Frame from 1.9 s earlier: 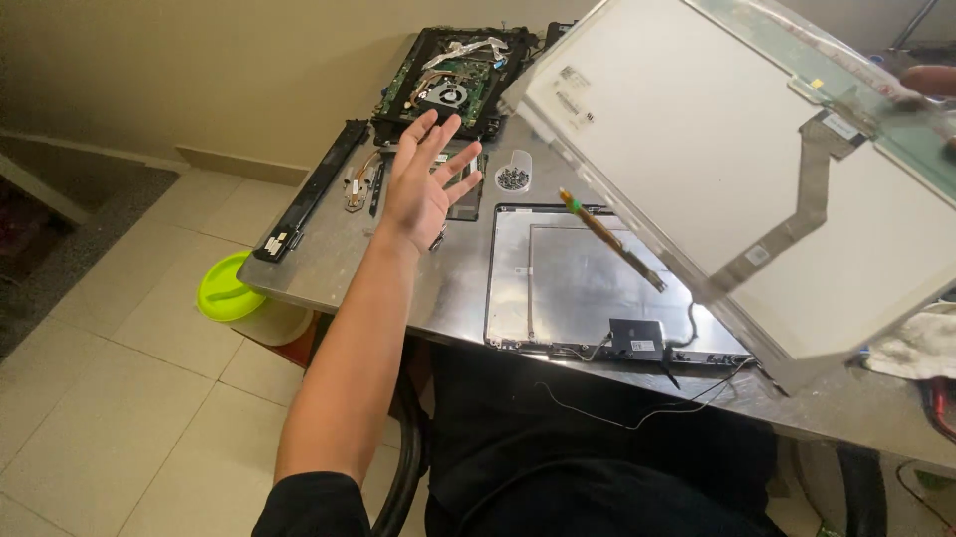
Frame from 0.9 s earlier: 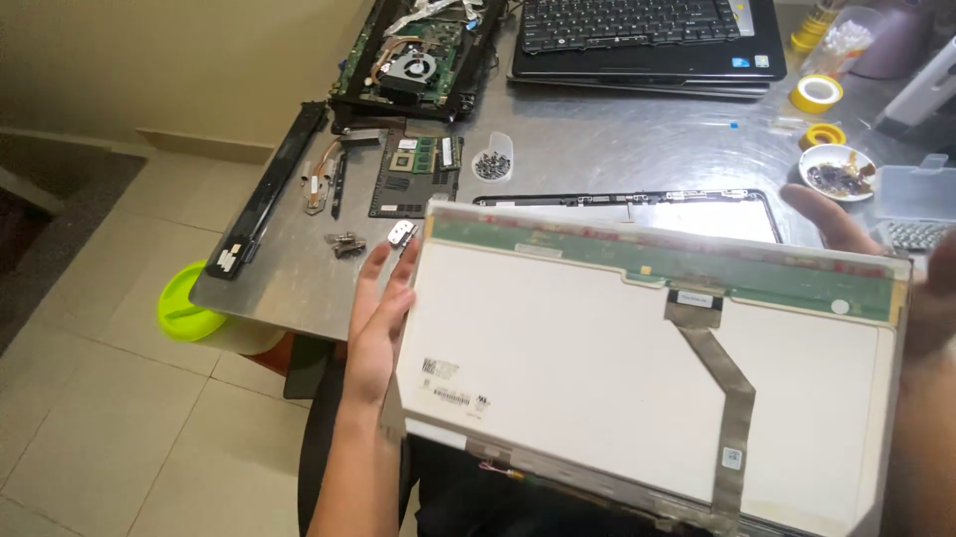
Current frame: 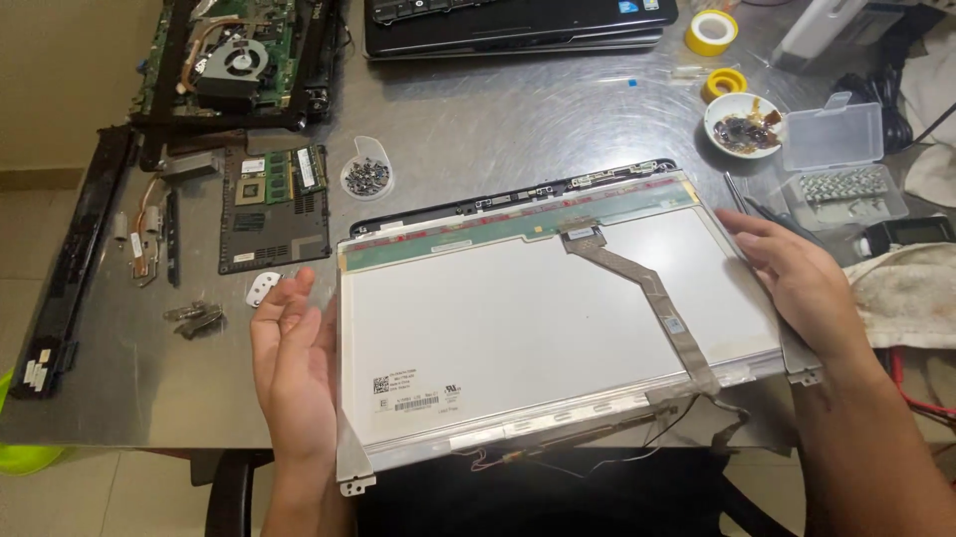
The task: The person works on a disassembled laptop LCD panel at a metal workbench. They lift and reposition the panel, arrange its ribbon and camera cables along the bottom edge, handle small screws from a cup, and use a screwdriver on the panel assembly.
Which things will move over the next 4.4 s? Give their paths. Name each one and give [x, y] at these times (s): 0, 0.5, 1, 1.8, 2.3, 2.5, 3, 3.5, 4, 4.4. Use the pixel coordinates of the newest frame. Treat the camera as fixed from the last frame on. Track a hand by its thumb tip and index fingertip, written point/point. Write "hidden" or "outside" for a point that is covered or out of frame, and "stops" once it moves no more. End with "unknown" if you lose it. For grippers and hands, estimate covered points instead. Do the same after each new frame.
white-backed LCD panel with attached cables: [545, 321] [537, 285] [534, 288] [542, 284] [505, 300] [498, 302] [540, 293] stops
left hand: [308, 319]/[293, 289] [314, 271]/[299, 252] [344, 277]/[314, 258] [380, 285]/[343, 249] [374, 298]/[341, 254] [371, 302]/[338, 257] [359, 299]/[333, 262] [391, 304]/[354, 263] [413, 302]/[383, 270] [392, 299]/[372, 269]
right hand: [744, 244]/[718, 216] [721, 220]/[702, 196] [698, 231]/[700, 212] [722, 241]/[718, 227] unknown

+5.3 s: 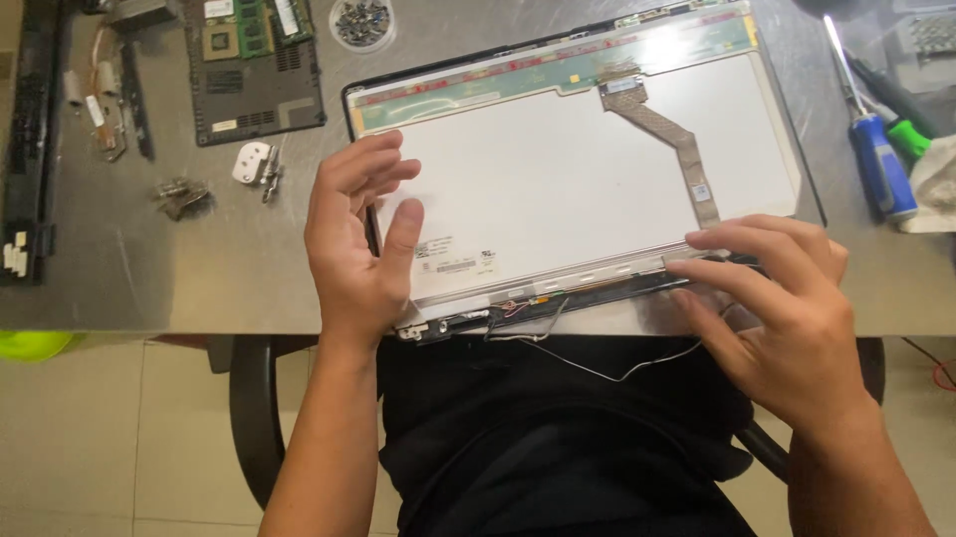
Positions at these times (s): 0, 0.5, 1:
left hand: [419, 207]/[404, 163] [476, 313]/[464, 234] [461, 301]/[463, 235]
right hand: [674, 284]/[674, 269] [615, 280]/[616, 277] [614, 291]/[611, 279]

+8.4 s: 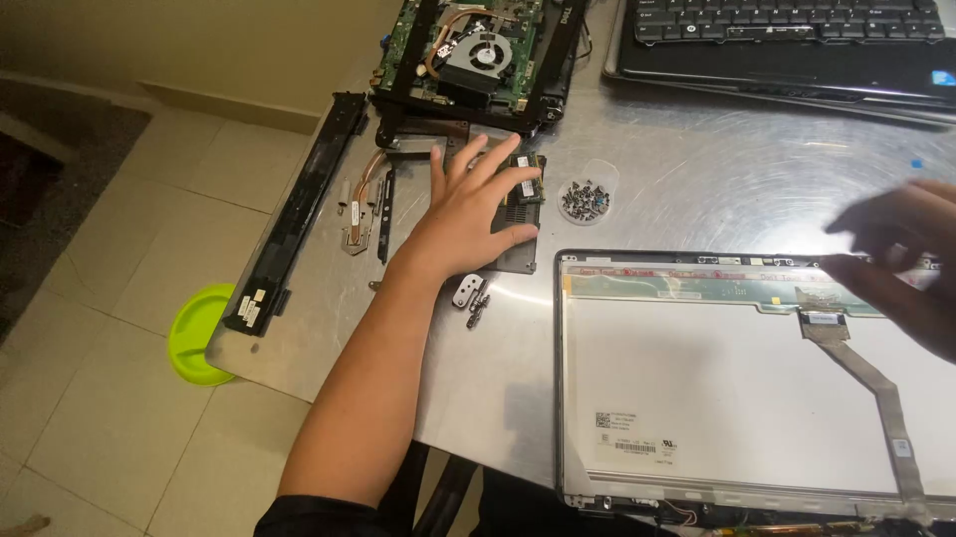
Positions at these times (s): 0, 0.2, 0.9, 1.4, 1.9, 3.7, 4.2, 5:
white-backed LCD panel with attached cables: [777, 388] [777, 388] [777, 388] [755, 403] [706, 394] [730, 378] [756, 384] [759, 385]
black laptop lid with foil lining: [777, 388] [777, 388] [777, 388] [755, 402] [711, 394] [761, 387] [777, 399] [772, 406]
small clear plastic cup of screws: [586, 197] [586, 197] [636, 171] [634, 173] [634, 173] hidden hidden hidden
left hand: [533, 232]/[538, 179] [529, 233]/[529, 171] [529, 227]/[533, 164] [571, 287]/[569, 252] [567, 291]/[559, 267] [576, 483]/[573, 407] [584, 496]/[591, 416] [584, 498]/[594, 423]
right hand: [819, 262]/[832, 229] [667, 194]/[670, 163] [651, 143]/[657, 123] [834, 295]/[844, 242] outside unknown

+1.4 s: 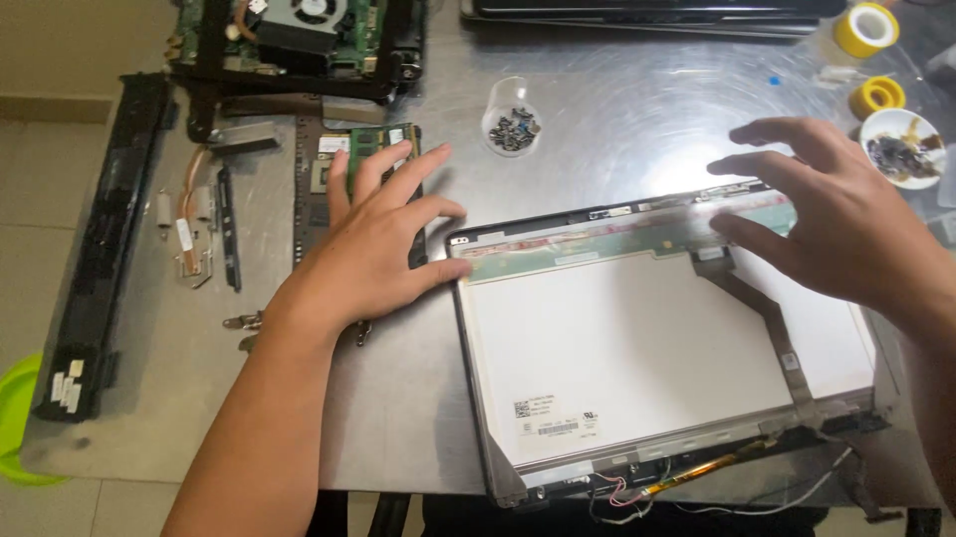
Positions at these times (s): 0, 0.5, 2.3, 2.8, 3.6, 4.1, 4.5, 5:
white-backed LCD panel with attached cables: [665, 340] [621, 341] [640, 323] [664, 323] [666, 323] [663, 317] stops
black laptop lid with foil lining: [665, 340] [627, 341] [677, 336] [690, 350] [684, 366] stops
left hand: [467, 271]/[458, 231] [466, 274]/[453, 247] [506, 482]/[488, 409] [517, 493]/[507, 415] [517, 494]/[512, 420] [544, 493]/[550, 455] [588, 512]/[598, 492] [589, 511]/[601, 491]
right hand: [720, 229]/[722, 173] outside unknown

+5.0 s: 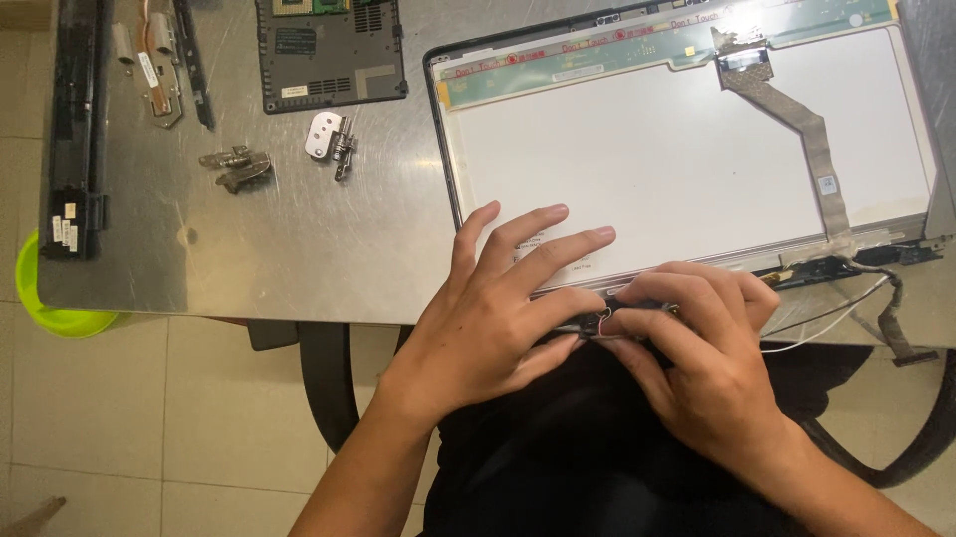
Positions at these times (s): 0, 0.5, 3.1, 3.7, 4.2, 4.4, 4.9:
black laptop lid with foil lining: [684, 163] [684, 163] [684, 163] [684, 163] [684, 163] [684, 163] [698, 142]
left hand: [581, 333]/[592, 308] [597, 332]/[587, 322] [496, 317]/[493, 244] [507, 322]/[463, 210] [506, 314]/[458, 209] [506, 317]/[468, 212] [504, 314]/[471, 206]
right hand: [605, 328]/[610, 322] [678, 336]/[690, 285] [782, 304]/[800, 245] [613, 329]/[618, 334] [586, 342]/[600, 334] [589, 343]/[607, 334] [870, 229]/[904, 195]

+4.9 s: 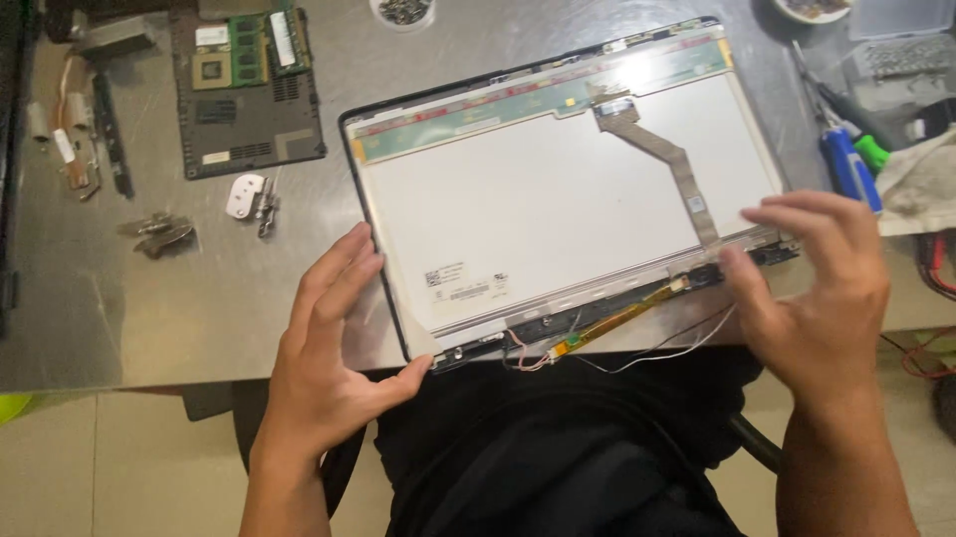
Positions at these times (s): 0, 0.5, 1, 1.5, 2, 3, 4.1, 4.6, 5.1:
white-backed LCD panel with attached cables: [560, 191] [563, 171] [576, 170] [569, 167] [571, 172] [588, 147] [600, 111] [576, 116] [560, 130]
black laptop lid with foil lining: [560, 194] [558, 176] [574, 174] [568, 169] [564, 175] [593, 148] [640, 97] [576, 119] [559, 135]
left hand: [429, 359]/[378, 262] [411, 324]/[354, 247] [343, 300]/[261, 210] [326, 287]/[267, 203] [390, 276]/[331, 209] [479, 276]/[417, 202] [477, 245]/[420, 204] [490, 287]/[471, 247] [456, 297]/[430, 242]
right hand: [730, 249]/[748, 219] [774, 250]/[792, 202] [770, 242]/[796, 203] [771, 237]/[800, 209] [788, 235]/[807, 203] [800, 210]/[814, 191] [827, 208]/[832, 166] [747, 259]/[750, 248] [757, 256]/[768, 227]

